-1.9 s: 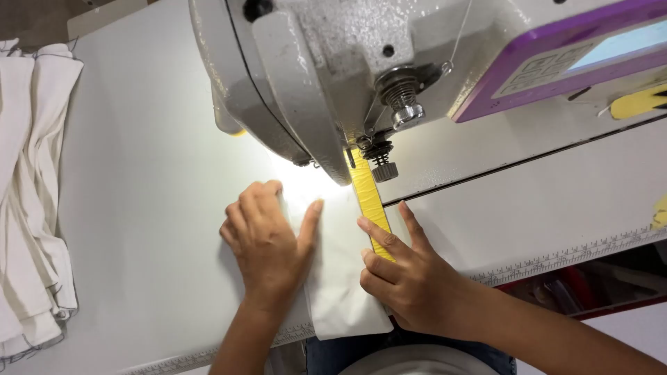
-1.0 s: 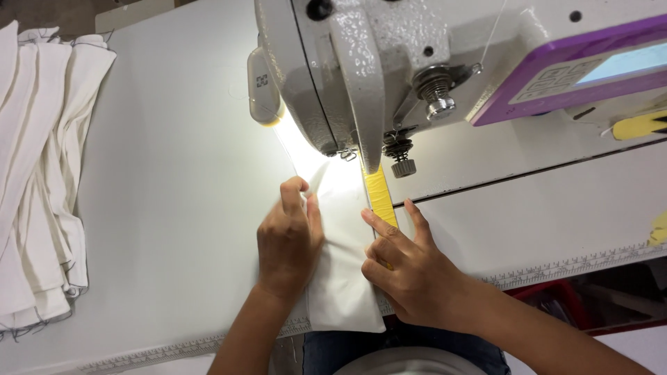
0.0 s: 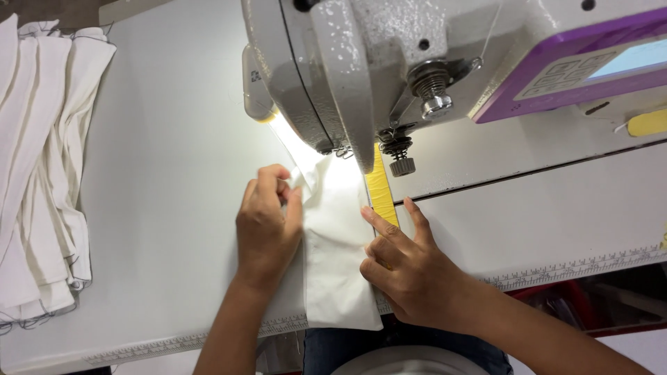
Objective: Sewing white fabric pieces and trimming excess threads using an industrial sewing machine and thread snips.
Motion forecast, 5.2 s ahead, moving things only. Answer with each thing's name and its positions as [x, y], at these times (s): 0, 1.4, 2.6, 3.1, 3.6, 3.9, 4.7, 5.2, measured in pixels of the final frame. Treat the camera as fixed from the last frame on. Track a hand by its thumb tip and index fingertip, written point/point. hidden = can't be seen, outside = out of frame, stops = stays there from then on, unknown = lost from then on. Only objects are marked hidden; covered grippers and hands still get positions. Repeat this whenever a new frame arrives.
white fabric strip: [336, 214] [339, 214] [342, 234] [343, 254] [339, 249] [341, 252] [347, 221] [343, 159]
left hand: [291, 195]/[289, 183] [317, 187]/[305, 200] [356, 196]/[356, 188] [352, 198]/[356, 183] [338, 187]/[337, 189] [340, 178]/[347, 178] [335, 171]/[329, 179] [354, 98]/[352, 76]
right hand: [385, 269]/[375, 275] [383, 268]/[378, 272] [385, 273]/[376, 277] [383, 277]/[374, 276] [377, 228]/[387, 236] [376, 246]/[371, 252] [380, 202]/[387, 221] [379, 205]/[365, 209]

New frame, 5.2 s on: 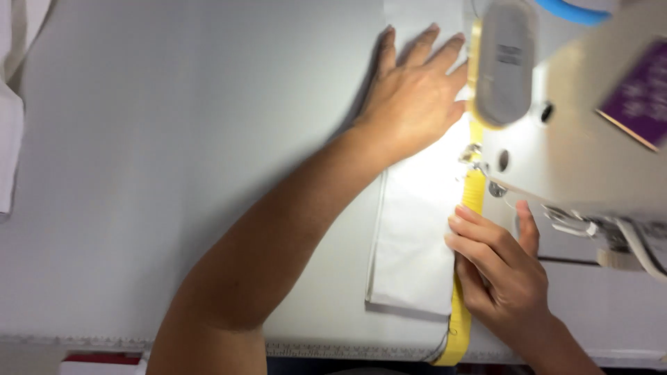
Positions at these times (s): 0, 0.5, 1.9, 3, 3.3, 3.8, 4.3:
white fabric strip: [425, 172] [431, 148] [413, 197] [412, 191] [412, 189] [414, 191] [411, 186]
left hand: [460, 108]/[462, 79] [471, 103]/[470, 54] [426, 278]/[428, 267] [437, 262]/[429, 261] [408, 266]/[427, 261] [428, 267]/[422, 268] [393, 281]/[421, 268]
right hand: [466, 246]/[450, 245] [458, 244]/[444, 245] [430, 227]/[427, 223] [424, 236]/[428, 240] [422, 239]/[424, 240] [424, 238]/[428, 240] [420, 249]/[421, 248]

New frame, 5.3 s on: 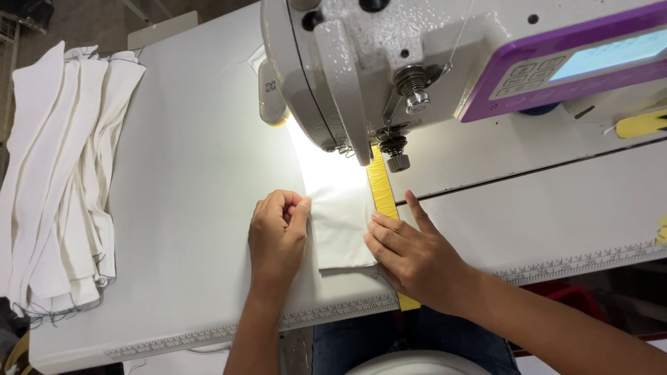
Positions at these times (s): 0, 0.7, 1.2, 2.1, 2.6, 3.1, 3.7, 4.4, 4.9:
white fabric strip: [330, 179] [333, 183] [337, 185] [324, 177] [310, 163] [307, 140] [301, 140] [299, 153] hidden
left hand: [303, 203]/[301, 218] [299, 203]/[310, 208] [316, 201]/[313, 207] [356, 211]/[366, 191] [341, 184]/[339, 193] [358, 204]/[355, 202] [359, 211]/[360, 201] [337, 181]/[352, 182] [322, 195]/[330, 204]
right hand: [371, 255]/[366, 241] [372, 253]/[367, 240] [380, 249]/[375, 252] [379, 265]/[369, 259] [376, 219]/[361, 211] [376, 209]/[379, 209] [373, 229]/[374, 233] [380, 193]/[383, 177] [386, 196]/[387, 188]

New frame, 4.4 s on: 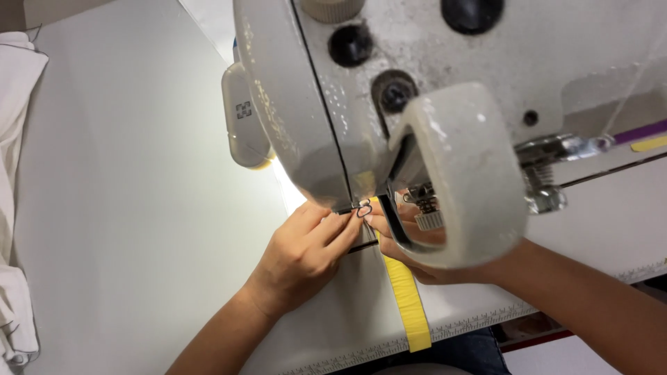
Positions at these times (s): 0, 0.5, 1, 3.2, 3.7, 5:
white fabric strip: [289, 187] hidden hidden [230, 262] [201, 269] [206, 275]
left hand: [340, 220]/[357, 218] [316, 227]/[324, 235] [298, 225]/[299, 236] [296, 302]/[295, 288] [178, 252]/[161, 236] [198, 237]/[198, 247]
right hand: [393, 229]/[393, 207] [394, 225]/[393, 214] [422, 254]/[419, 249] [432, 175]/[448, 182] [265, 239]/[248, 233] [266, 254]/[240, 239]

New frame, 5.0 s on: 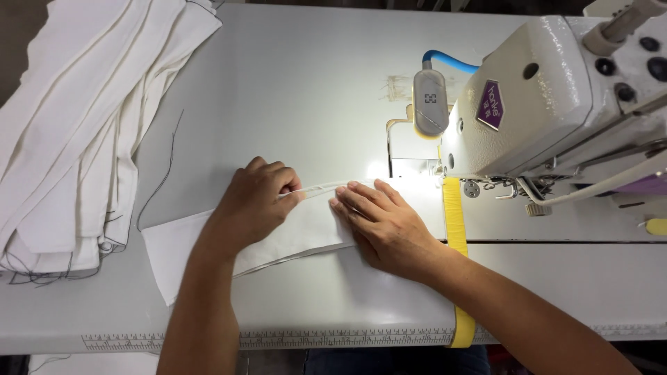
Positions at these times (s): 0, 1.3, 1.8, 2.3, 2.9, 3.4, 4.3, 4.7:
white fabric strip: [307, 221] [289, 244] [307, 221] [290, 230] [304, 226] [308, 229] [313, 232] [313, 232]
left hand: [296, 194]/[291, 202] [126, 250]/[133, 235] [297, 224]/[295, 195] [363, 262]/[364, 242] [425, 227]/[430, 227] [433, 224]/[436, 225] [437, 227]/[444, 228] [438, 226]/[436, 230]
right hand: [351, 223]/[334, 205] [356, 274]/[333, 252] [345, 236]/[329, 207] [446, 296]/[428, 279] [442, 222]/[442, 217] [439, 223]/[440, 222] [443, 222]/[449, 221] [444, 222]/[452, 225]

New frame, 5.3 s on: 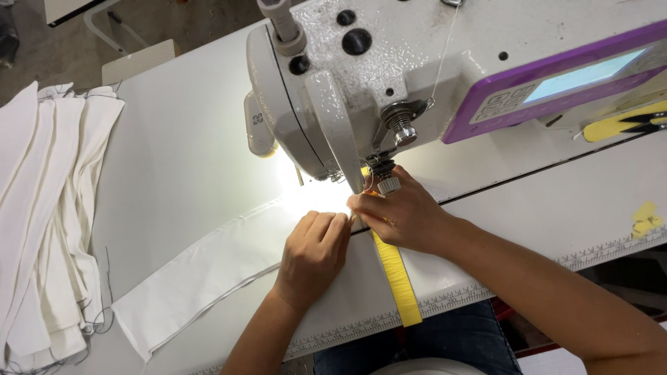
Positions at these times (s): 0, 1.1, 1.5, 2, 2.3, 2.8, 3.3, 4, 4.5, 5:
left hand: [349, 220]/[349, 223] [330, 225]/[335, 221] [338, 204]/[340, 199] [333, 198]/[334, 200] [336, 198]/[337, 196] [339, 200]/[335, 202] [335, 199]/[331, 202] [336, 198]/[332, 209] stops
right hand: [355, 208]/[356, 209] [387, 169]/[361, 179] [373, 182]/[361, 192] [361, 182]/[375, 194] [357, 188]/[366, 196] [356, 186]/[366, 195] [357, 187]/[367, 194] stops

